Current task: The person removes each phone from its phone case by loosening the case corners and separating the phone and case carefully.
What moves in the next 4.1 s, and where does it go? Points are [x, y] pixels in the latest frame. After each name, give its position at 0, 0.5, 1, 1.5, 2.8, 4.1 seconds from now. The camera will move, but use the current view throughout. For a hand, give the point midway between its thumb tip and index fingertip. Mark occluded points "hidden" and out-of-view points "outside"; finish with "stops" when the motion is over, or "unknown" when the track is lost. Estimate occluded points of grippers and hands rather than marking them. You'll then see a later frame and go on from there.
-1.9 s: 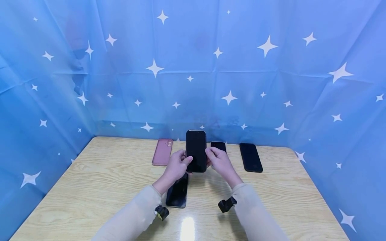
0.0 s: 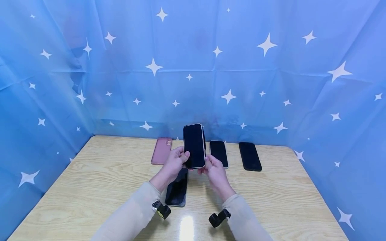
black-screen smartphone: [194, 146] [194, 147] [194, 149] [192, 149] [196, 150] [202, 152]
black phone case: [195, 146] [194, 147] [194, 149] [192, 149] [187, 147] [187, 145]
right hand: [207, 159] [208, 164] [206, 164] [202, 168] [206, 170] [212, 168]

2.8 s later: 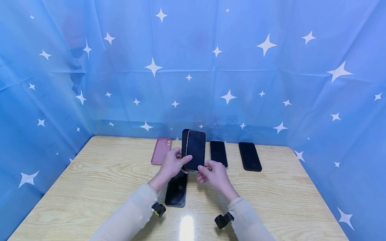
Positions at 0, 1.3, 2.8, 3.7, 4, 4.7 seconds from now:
black-screen smartphone: [195, 151] [202, 152] [207, 170] [204, 182] [204, 185] [204, 188]
left hand: [194, 157] [188, 153] [185, 146] stops
right hand: [206, 170] [212, 169] [218, 187] [215, 200] [215, 203] [216, 207]

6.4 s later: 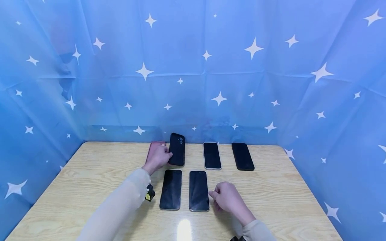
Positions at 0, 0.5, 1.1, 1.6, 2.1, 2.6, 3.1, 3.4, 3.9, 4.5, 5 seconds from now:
left hand: [175, 154] [176, 157] [175, 155] [182, 149] [190, 152] [194, 154] stops
right hand: [217, 197] [218, 196] [223, 189] [226, 182] [227, 171] [226, 165] [220, 167] [219, 166] [219, 167] [220, 165] [222, 161]

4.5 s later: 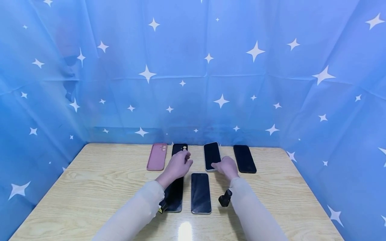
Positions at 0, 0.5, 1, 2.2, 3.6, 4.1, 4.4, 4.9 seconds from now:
black-screen smartphone: [213, 157] [212, 155] [209, 149] [197, 156] [202, 156] [200, 157] [199, 158] [202, 167]
light blue phone case: [213, 157] [212, 155] [209, 149] [197, 156] [202, 156] [200, 157] [199, 158] [202, 167]
left hand: [196, 158] [195, 155] [196, 152] [195, 149] [199, 149] [198, 149] [198, 150] [204, 157]
right hand: [221, 167] [223, 163] [221, 160] [210, 170] [219, 170] [216, 171] [215, 172] [221, 159]

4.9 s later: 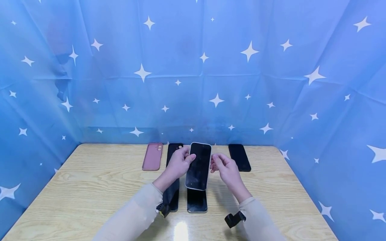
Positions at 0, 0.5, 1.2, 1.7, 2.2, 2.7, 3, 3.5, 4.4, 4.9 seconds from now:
black-screen smartphone: [198, 166] [201, 171] [206, 172] [206, 172] [201, 164] stops
light blue phone case: [198, 166] [201, 171] [206, 172] [206, 172] [200, 164] stops
left hand: [200, 156] [202, 161] [206, 163] [206, 162] [203, 153] [199, 154] stops
right hand: [216, 157] [219, 154] [227, 158] [222, 155] [215, 162] [210, 180] [211, 181] [211, 179] [211, 182] [213, 182]

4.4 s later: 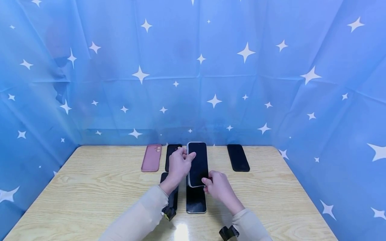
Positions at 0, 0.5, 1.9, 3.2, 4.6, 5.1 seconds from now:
black-screen smartphone: [198, 164] [200, 165] [201, 164] [217, 162] [222, 174] [223, 180]
light blue phone case: [197, 165] [198, 165] [196, 165] [195, 158] [195, 148] [196, 146]
left hand: [197, 155] [199, 156] [200, 155] [193, 152] [193, 144] [194, 142]
right hand: [210, 182] [212, 182] [214, 182] [231, 180] [237, 189] [238, 195]

